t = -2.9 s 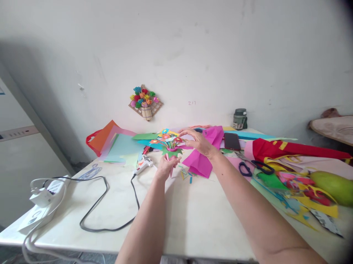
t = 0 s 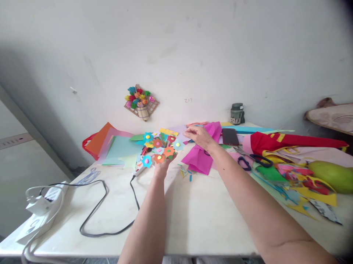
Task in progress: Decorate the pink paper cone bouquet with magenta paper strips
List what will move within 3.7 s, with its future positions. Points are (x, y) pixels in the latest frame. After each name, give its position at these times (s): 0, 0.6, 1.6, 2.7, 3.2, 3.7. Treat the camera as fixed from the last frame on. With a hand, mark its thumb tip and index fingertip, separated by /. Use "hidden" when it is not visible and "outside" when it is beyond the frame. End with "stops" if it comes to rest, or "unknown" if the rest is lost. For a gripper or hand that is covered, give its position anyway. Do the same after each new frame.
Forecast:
pink paper cone bouquet of colorful flowers: (161, 150) (163, 149) (166, 145) (169, 151) stops
left hand: (175, 154)/(169, 144) (177, 152)/(170, 143) (176, 153)/(169, 155) unknown
right hand: (183, 133)/(186, 137) (181, 147)/(184, 148) (177, 146)/(173, 142) (178, 143)/(176, 143) (176, 148)/(176, 143) (177, 145)/(177, 139)

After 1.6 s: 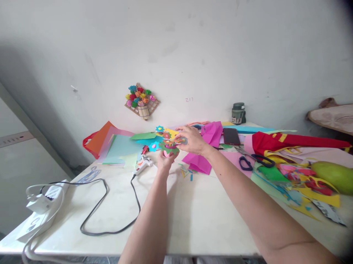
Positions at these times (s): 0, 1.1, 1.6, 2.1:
pink paper cone bouquet of colorful flowers: (167, 144) (170, 150) stops

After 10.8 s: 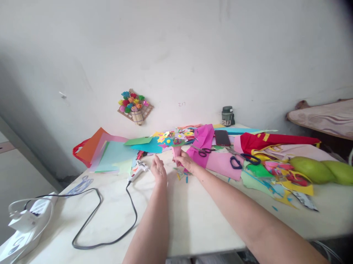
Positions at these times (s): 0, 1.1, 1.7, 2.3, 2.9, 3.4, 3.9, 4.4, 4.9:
pink paper cone bouquet of colorful flowers: (177, 144) (172, 150) (162, 149) (164, 147) (160, 148) (163, 147) stops
right hand: (174, 159)/(174, 156) (175, 166)/(175, 165) (167, 166)/(168, 162) (166, 166)/(166, 163) (175, 158)/(173, 158) (182, 143)/(182, 148) (176, 145)/(177, 147) (172, 147)/(172, 146) (170, 145)/(171, 145)

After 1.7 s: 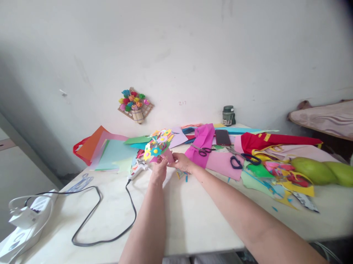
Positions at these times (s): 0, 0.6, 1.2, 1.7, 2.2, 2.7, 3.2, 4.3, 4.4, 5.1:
right hand: (167, 165)/(168, 161) (166, 165)/(166, 162) (175, 157)/(172, 157) (182, 142)/(182, 147) (175, 144)/(177, 146) (172, 146)/(172, 145) (169, 144)/(171, 144) (170, 150)/(170, 148) (170, 150)/(170, 149) (171, 157)/(164, 151)

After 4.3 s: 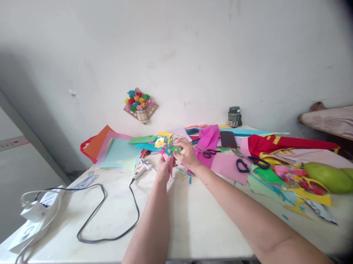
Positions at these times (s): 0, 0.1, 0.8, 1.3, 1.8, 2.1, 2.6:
right hand: (174, 151)/(174, 149) (174, 151)/(174, 150) (175, 157)/(168, 152) (180, 143)/(177, 144) (175, 146)/(174, 144) (173, 146)/(173, 147) (174, 149)/(173, 152)

